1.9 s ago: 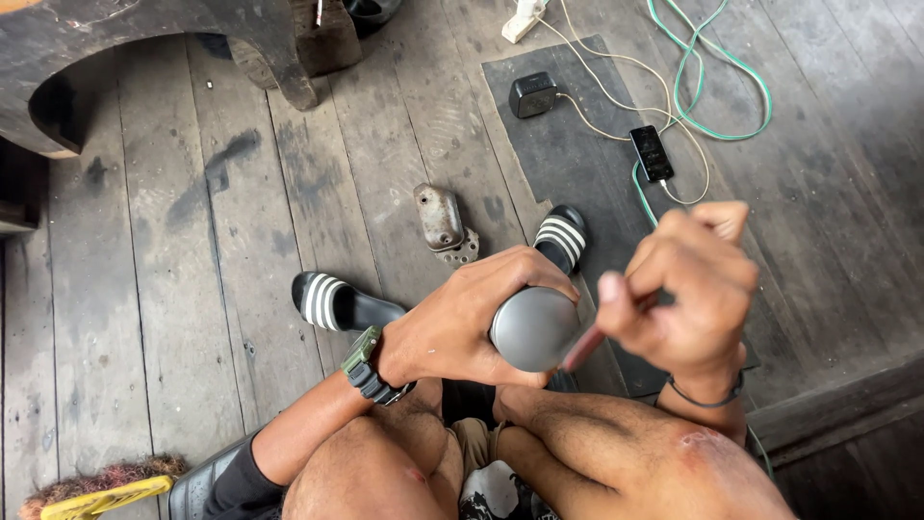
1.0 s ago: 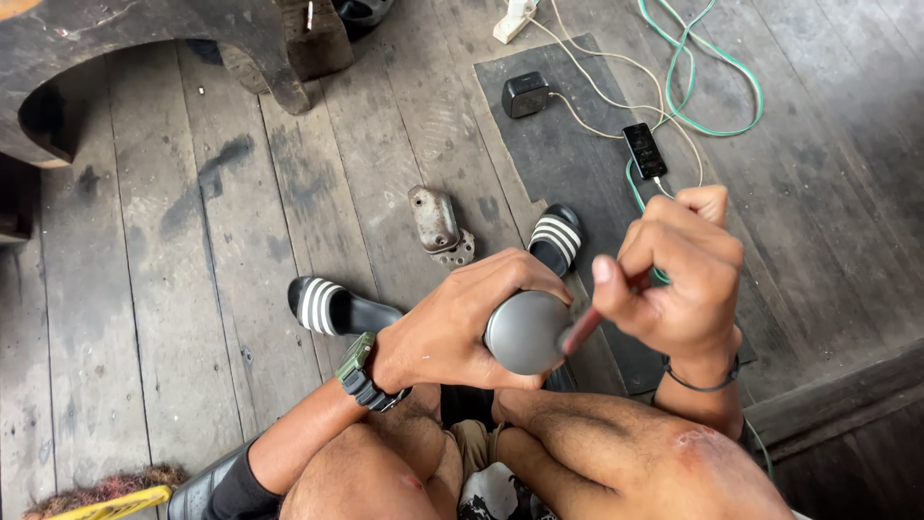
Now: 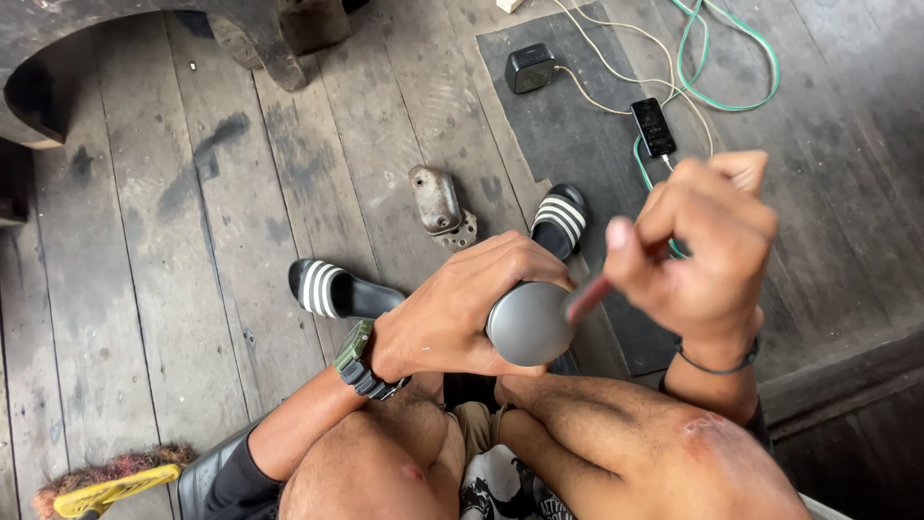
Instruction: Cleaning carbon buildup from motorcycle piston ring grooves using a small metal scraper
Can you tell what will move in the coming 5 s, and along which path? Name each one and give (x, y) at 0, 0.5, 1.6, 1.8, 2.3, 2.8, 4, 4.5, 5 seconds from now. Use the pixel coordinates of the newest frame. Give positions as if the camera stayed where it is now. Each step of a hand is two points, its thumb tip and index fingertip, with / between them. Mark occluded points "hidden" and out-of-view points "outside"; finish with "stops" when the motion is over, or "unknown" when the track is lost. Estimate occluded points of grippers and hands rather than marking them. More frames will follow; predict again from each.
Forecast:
silver metal piston: (531, 324) (530, 320) (538, 317) (536, 319) (531, 319) (529, 309) (523, 293) stops
small red-handled brush: (608, 282) (608, 267) (587, 299) (574, 304) (553, 315) (557, 325) (602, 274) (595, 279) (580, 287)
left hand: (553, 361)/(562, 288) (551, 362)/(558, 281) (549, 339)/(563, 284) (546, 342)/(560, 283) (545, 347)/(561, 277) (538, 340)/(558, 273) (543, 321)/(544, 253) stops
right hand: (604, 225)/(648, 270) (604, 217)/(646, 264) (590, 230)/(629, 279) (582, 232)/(619, 278) (559, 242)/(605, 287) (570, 249)/(607, 294) (608, 220)/(638, 272) (599, 230)/(634, 280) (584, 230)/(619, 285)

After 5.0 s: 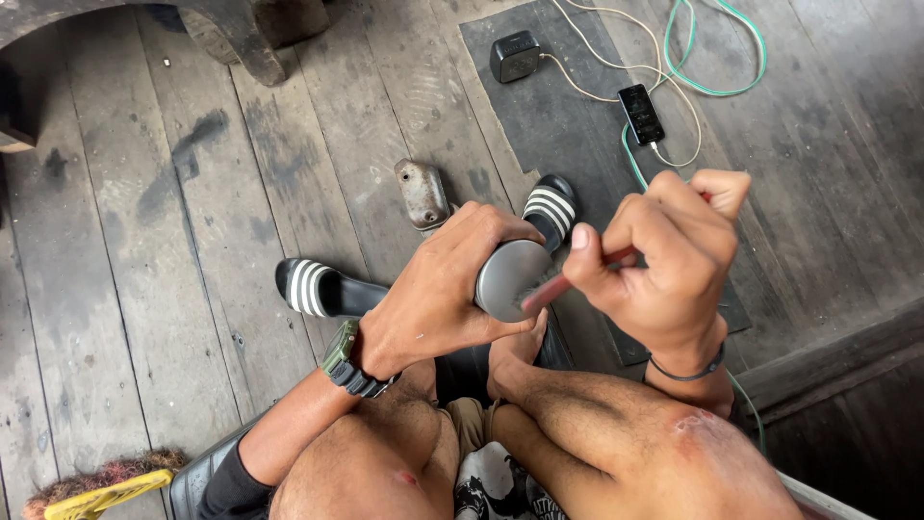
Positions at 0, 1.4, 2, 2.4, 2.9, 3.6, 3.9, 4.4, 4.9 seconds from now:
silver metal piston: (513, 282) (516, 285) (516, 289) (520, 290) (517, 289) (509, 289) (514, 288) (514, 290) (522, 301)
small red-handled brush: (570, 279) (549, 280) (545, 279) (558, 269) (556, 279) (541, 309) (553, 296) (559, 290) (553, 284)
left hand: (531, 315)/(534, 240) (528, 318)/(535, 249) (528, 325)/(536, 251) (532, 324)/(538, 253) (531, 324)/(538, 252) (534, 320)/(536, 256) (528, 321)/(535, 258) (528, 329)/(537, 255) (530, 333)/(542, 264)
right hand: (573, 220)/(610, 276) (545, 219)/(586, 272) (552, 212)/(590, 261) (548, 217)/(592, 266) (544, 224)/(590, 273) (534, 234)/(585, 282) (546, 229)/(594, 274) (549, 224)/(599, 265) (550, 217)/(594, 258)

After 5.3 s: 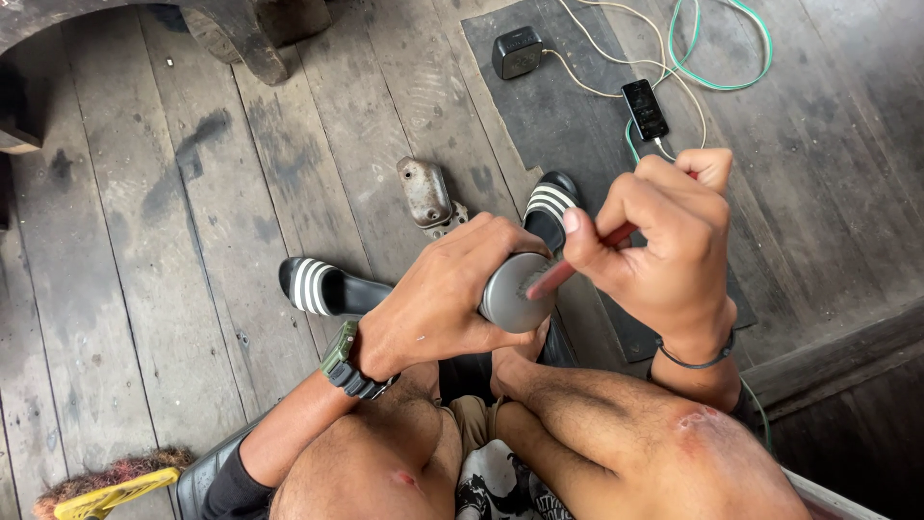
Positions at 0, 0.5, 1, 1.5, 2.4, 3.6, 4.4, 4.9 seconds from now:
silver metal piston: (517, 293) (500, 289) (502, 296) (509, 311) (509, 316) (509, 331) stops
small red-handled brush: (570, 266) (578, 275) (578, 281) (575, 304) (570, 309) (565, 311) (566, 321) (563, 338)
left hand: (531, 326)/(538, 256) (529, 319)/(524, 250) (526, 325)/(530, 259) (530, 340)/(536, 276) (528, 345)/(536, 284) (521, 372)/(534, 302) (527, 366)/(537, 301) (522, 363)/(537, 297)
right hand: (561, 218)/(603, 259) (575, 221)/(615, 268) (576, 221)/(614, 269) (565, 241)/(612, 282) (560, 249)/(604, 287) (561, 236)/(608, 274) (565, 245)/(611, 280) (571, 254)/(610, 289)

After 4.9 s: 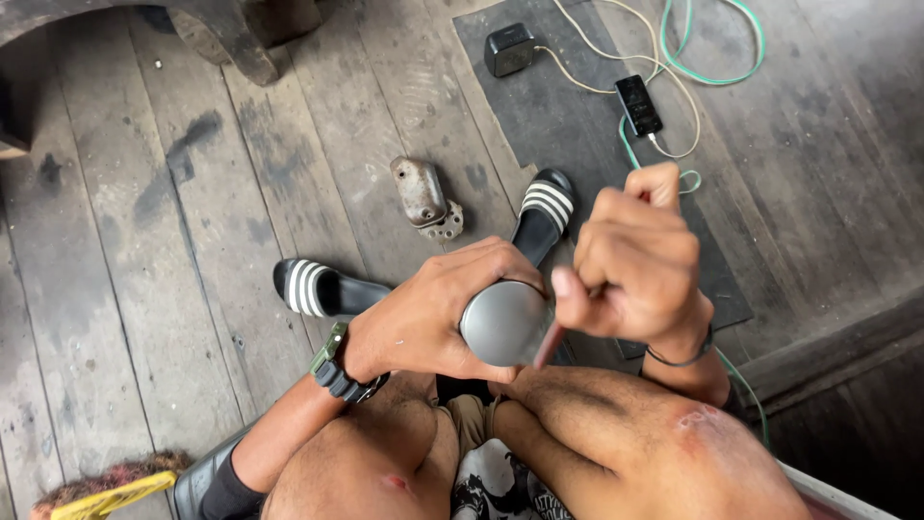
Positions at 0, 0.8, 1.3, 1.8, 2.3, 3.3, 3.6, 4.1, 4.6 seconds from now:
silver metal piston: (504, 324) (459, 222) (418, 202) (532, 240) (453, 263) (462, 323) (474, 310) (449, 315) (433, 305)
small red-handled brush: (556, 332) (696, 194) (690, 188) (684, 228) (519, 285) (560, 321) (575, 297) (544, 308) (517, 294)
left hand: (515, 357)/(529, 291) (509, 276)/(500, 193) (481, 253)/(477, 149) (576, 318)/(560, 165) (503, 333)/(438, 182) (512, 390)/(461, 254) (524, 378)/(467, 240) (504, 365)/(439, 246) (477, 353)/(455, 252)
right hand: (564, 247)/(604, 282) (721, 138)/(715, 173) (649, 193)/(703, 187) (626, 234)/(682, 231) (482, 303)/(538, 276) (530, 349)/(564, 300) (543, 334)/(582, 285) (510, 341)/(550, 291) (487, 331)/(533, 283)

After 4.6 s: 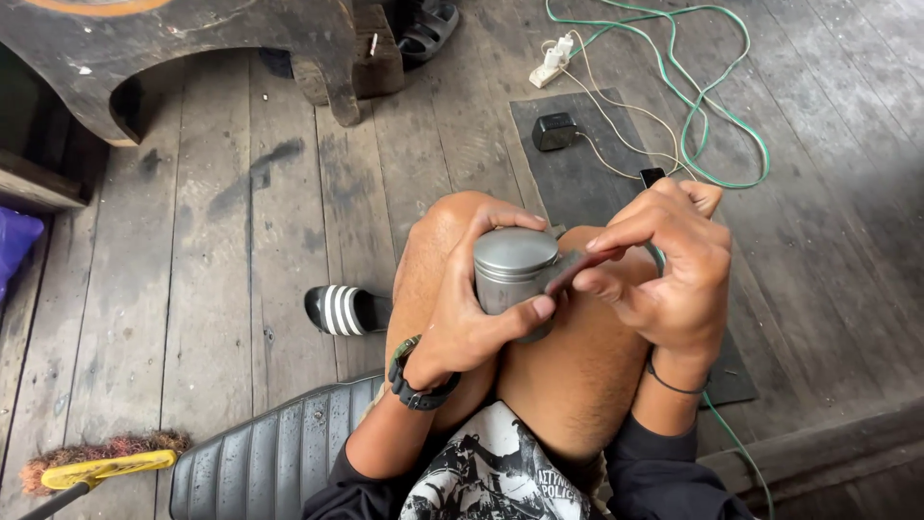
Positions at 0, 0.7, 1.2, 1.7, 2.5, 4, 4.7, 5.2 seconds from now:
silver metal piston: (515, 269) (511, 313) (492, 291) (524, 275) (506, 266) stops
small red-handled brush: (585, 261) (586, 301) (542, 290) (591, 266) (567, 272) (572, 255) (576, 256) (555, 298)
left hand: (545, 309)/(539, 233) (549, 355)/(520, 260) (526, 330)/(506, 249) (557, 319)/(543, 227) (530, 314)/(530, 228) (533, 313)/(531, 229) (536, 312)/(531, 229) (530, 321)/(534, 232)
right hand: (560, 283)/(596, 260) (561, 320)/(594, 291) (534, 289)/(560, 282) (610, 218)/(612, 239) (585, 214)/(604, 253) (591, 209)/(613, 247) (593, 204)/(615, 244) (576, 231)/(599, 266)

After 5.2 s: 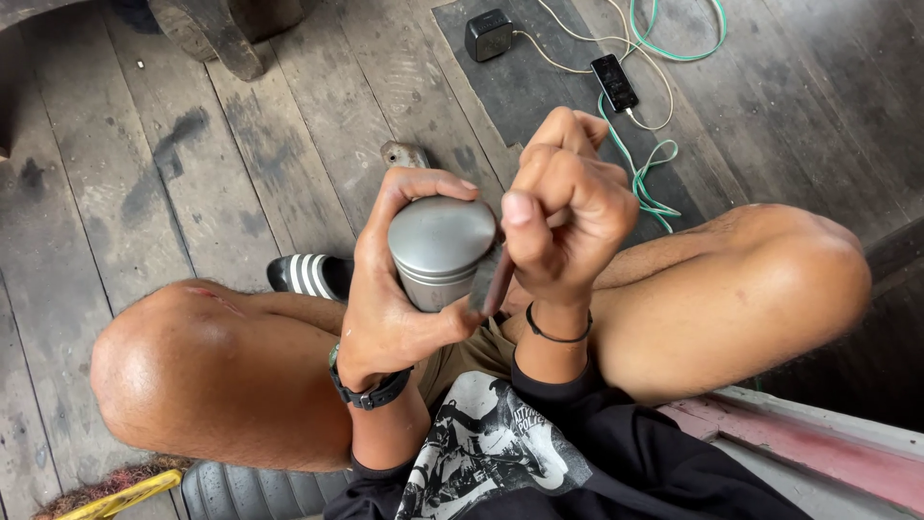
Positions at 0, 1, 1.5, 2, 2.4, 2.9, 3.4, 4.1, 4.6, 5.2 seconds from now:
silver metal piston: (442, 250) (447, 257) (455, 251) (450, 251) (452, 250) (453, 246) (449, 234) (446, 225) (451, 219) (455, 226)
small red-handled brush: (502, 274) (508, 288) (531, 238) (517, 253) (529, 225) (514, 256) (526, 210) (524, 194) (501, 223) (524, 204)
left hand: (480, 302)/(462, 195) (496, 306)/(470, 201) (494, 301)/(469, 196) (489, 304)/(461, 199) (498, 295)/(462, 194) (500, 290)/(460, 190) (499, 274)/(451, 181) (503, 263)/(440, 168) (492, 264)/(442, 158) (504, 267)/(438, 143)
right hand: (510, 189)/(545, 223) (518, 197)/(555, 231) (540, 166)/(561, 202) (529, 181)/(558, 219) (543, 163)/(567, 205) (531, 176)/(555, 213) (542, 149)/(567, 194) (539, 134)/(566, 179) (526, 151)/(554, 192) (538, 142)/(568, 191)

